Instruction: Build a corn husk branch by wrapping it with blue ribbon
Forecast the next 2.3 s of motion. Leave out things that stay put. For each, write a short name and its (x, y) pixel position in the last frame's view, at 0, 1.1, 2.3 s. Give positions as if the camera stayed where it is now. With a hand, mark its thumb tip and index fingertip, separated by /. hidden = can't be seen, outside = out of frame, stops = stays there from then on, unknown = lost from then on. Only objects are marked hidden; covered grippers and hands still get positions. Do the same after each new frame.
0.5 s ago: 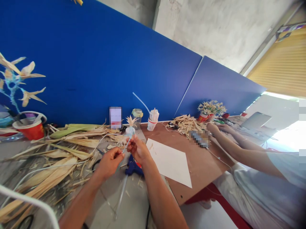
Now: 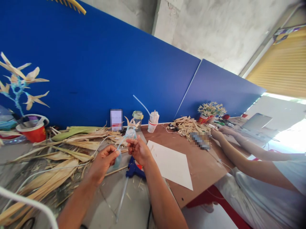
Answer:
corn husk flower branch with blue ribbon: (128, 135) (137, 136) (121, 131)
left hand: (122, 150)/(115, 155) (130, 158)/(122, 160) (118, 148)/(111, 152)
right hand: (136, 133)/(127, 141) (135, 139)/(135, 136) (126, 143)/(120, 146)

